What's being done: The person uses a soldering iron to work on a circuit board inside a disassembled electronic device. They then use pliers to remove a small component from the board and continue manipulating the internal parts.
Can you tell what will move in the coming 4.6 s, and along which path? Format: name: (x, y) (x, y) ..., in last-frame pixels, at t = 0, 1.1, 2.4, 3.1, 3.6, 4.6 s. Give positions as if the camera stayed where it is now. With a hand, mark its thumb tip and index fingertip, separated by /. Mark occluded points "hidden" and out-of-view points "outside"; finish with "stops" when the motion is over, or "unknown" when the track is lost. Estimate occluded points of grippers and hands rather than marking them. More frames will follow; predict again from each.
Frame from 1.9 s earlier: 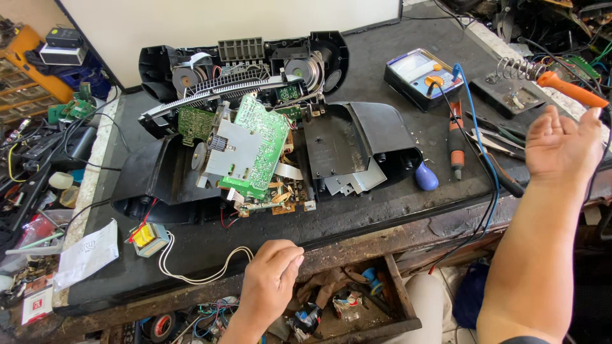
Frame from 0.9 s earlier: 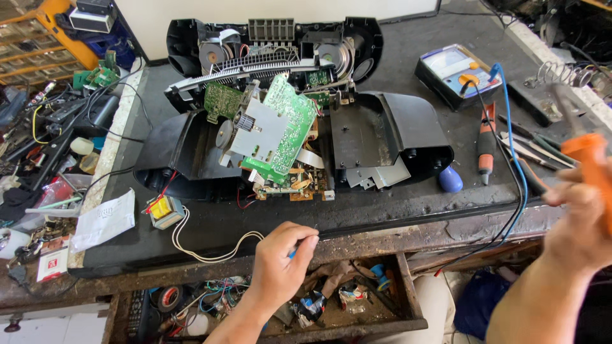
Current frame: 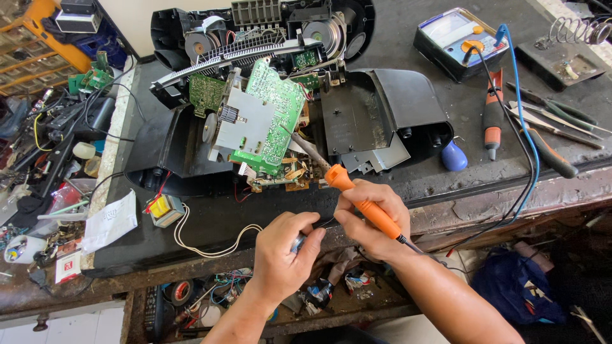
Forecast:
orange soldering iron: (346, 185) (365, 172) (345, 171) (342, 171) stops
left hand: (322, 231)/(320, 221) (258, 176)/(260, 181) stops
right hand: (339, 213)/(348, 198) (385, 194)/(372, 166) (348, 174)/(352, 160) (344, 173)/(348, 160) (346, 174)/(349, 161) (340, 181)/(345, 168)

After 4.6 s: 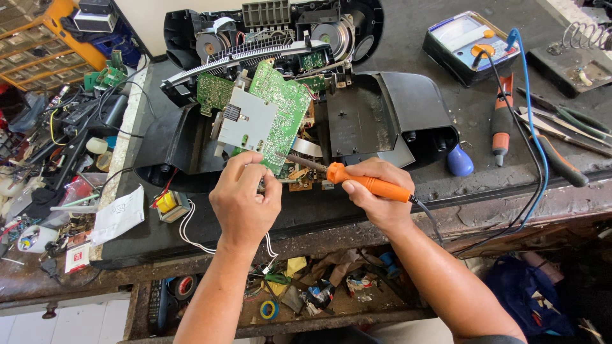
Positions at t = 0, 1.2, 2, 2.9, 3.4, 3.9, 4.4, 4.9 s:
orange soldering iron: (345, 176) (353, 174) (352, 177) (367, 185) (535, 110) (559, 129) (596, 245) (357, 229)
red and black desoldering pump: (501, 119) (501, 119) (501, 119) (501, 119) (501, 119) (497, 143) (492, 192) (243, 254)
blue and yellow solder spool: hidden hidden hidden (252, 193) (247, 201) (243, 207) (240, 212) (233, 217)
left hand: (263, 171)/(265, 178) (269, 173)/(270, 179) (270, 168)/(271, 174) (269, 172)/(268, 171) (302, 294)/(304, 295) (339, 256)/(334, 244) (274, 225)/(258, 205) (273, 250)/(266, 249)
right hand: (345, 182)/(351, 169) (358, 176)/(364, 164) (355, 180)/(362, 168) (368, 198)/(380, 185) (496, 145)/(514, 117) (506, 170)/(532, 133) (512, 246)/(580, 242) (370, 273)/(358, 227)

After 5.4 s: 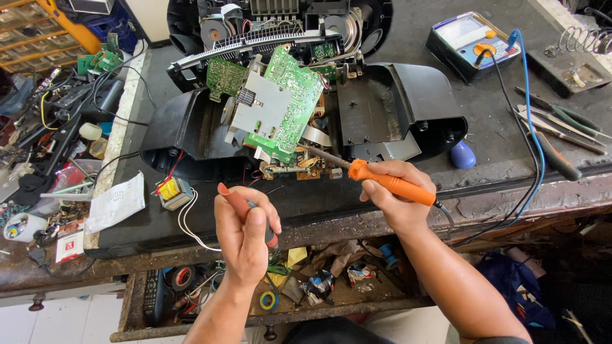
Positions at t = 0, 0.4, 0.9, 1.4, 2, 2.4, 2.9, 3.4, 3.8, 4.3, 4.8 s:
orange soldering iron: (366, 173) (361, 167) (355, 165) (355, 167) (356, 166) (356, 165) (355, 167) (393, 178) (368, 172) (361, 167) (359, 169)
red and black desoldering pump: (251, 214) (235, 193) (226, 178) (242, 158) (241, 154) (243, 155) (260, 157) (294, 214) (292, 226) (229, 183) (235, 152)
left hand: (255, 214)/(260, 209) (228, 192)/(254, 182) (251, 171)/(247, 169) (273, 145)/(259, 138) (271, 138)/(257, 134) (272, 139)/(258, 136) (286, 143)/(273, 139) (314, 190)/(315, 185) (290, 231)/(297, 250) (262, 176)/(254, 165) (264, 146)/(254, 135)
right hand: (365, 180)/(371, 170) (363, 174)/(369, 158) (359, 171)/(365, 156) (356, 175)/(363, 159) (358, 171)/(363, 155) (356, 171)/(361, 155) (355, 174)/(360, 158) (394, 186)/(400, 171) (371, 179)/(376, 167) (363, 174)/(369, 159) (361, 176)/(367, 162)

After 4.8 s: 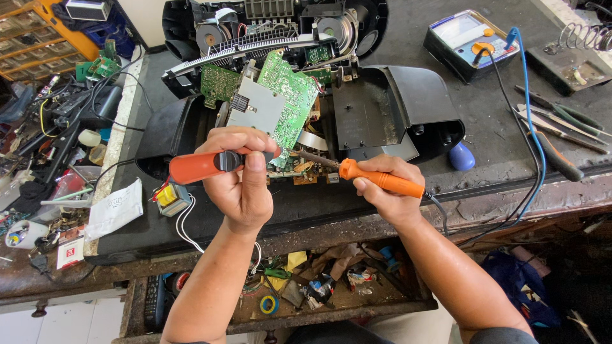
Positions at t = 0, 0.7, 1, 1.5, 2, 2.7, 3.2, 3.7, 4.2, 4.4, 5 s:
orange soldering iron: (357, 172) (358, 171) (356, 171) (389, 186) (414, 277) (361, 178) (352, 181) (349, 183) stops
red and black desoldering pump: (225, 162) (235, 162) (247, 164) (261, 175) (294, 271) (222, 176) (233, 122) stops
left hand: (257, 154)/(247, 143) (266, 152)/(257, 141) (278, 154)/(267, 142) (290, 162)/(285, 150) (297, 293)/(293, 282) (252, 172)/(223, 152) (265, 142)/(228, 93) stops
right hand: (359, 180)/(365, 165) (359, 178)/(364, 163) (357, 177)/(363, 163) (394, 194)/(400, 178) (409, 294)/(411, 274) (361, 193)/(366, 180) (356, 195)/(355, 188) (355, 198)/(351, 194) stops

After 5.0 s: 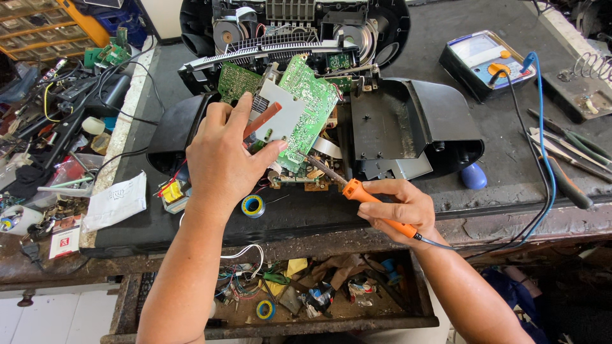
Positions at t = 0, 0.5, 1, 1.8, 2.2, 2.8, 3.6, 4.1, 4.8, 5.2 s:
orange soldering iron: (360, 195) (366, 200) (374, 113) (310, 91) (308, 94) (305, 92) (304, 102) (367, 200) (339, 223) (338, 223)
right hand: (364, 213)/(362, 210) (369, 216)/(368, 214) (365, 90)/(380, 103) (287, 62)/(316, 76) (284, 65)/(314, 78) (282, 64)/(311, 78) (280, 79)/(311, 91) (366, 224)/(374, 199) (333, 241)/(338, 229) (329, 249)/(328, 233)

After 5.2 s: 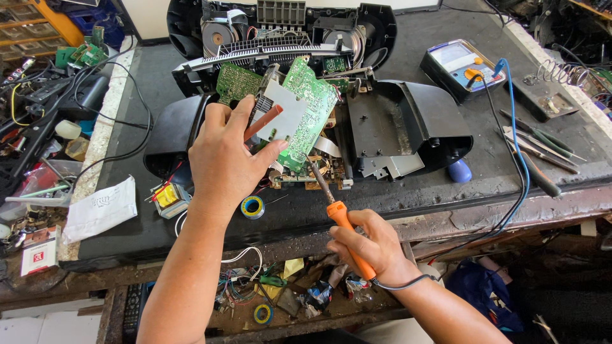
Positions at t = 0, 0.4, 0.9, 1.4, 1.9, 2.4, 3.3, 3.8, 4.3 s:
orange soldering iron: (340, 219) (340, 218) (367, 199) (359, 204) (356, 201) (358, 201) outside outside (599, 89)
red and black desoldering pump: (253, 128) (254, 129) (254, 130) (254, 129) (254, 128) (258, 129) (318, 243) hidden hidden
left hand: (282, 146)/(252, 101) (282, 146)/(252, 100) (282, 146)/(251, 100) (282, 146)/(253, 100) (282, 147)/(252, 100) (282, 146)/(252, 99) (305, 248)/(299, 244) unknown
right hand: (333, 245)/(332, 229) (332, 244)/(333, 228) (366, 225)/(372, 201) (363, 217)/(361, 213) (359, 213)/(357, 211) (359, 214)/(357, 211) outside outside (588, 83)/(559, 94)

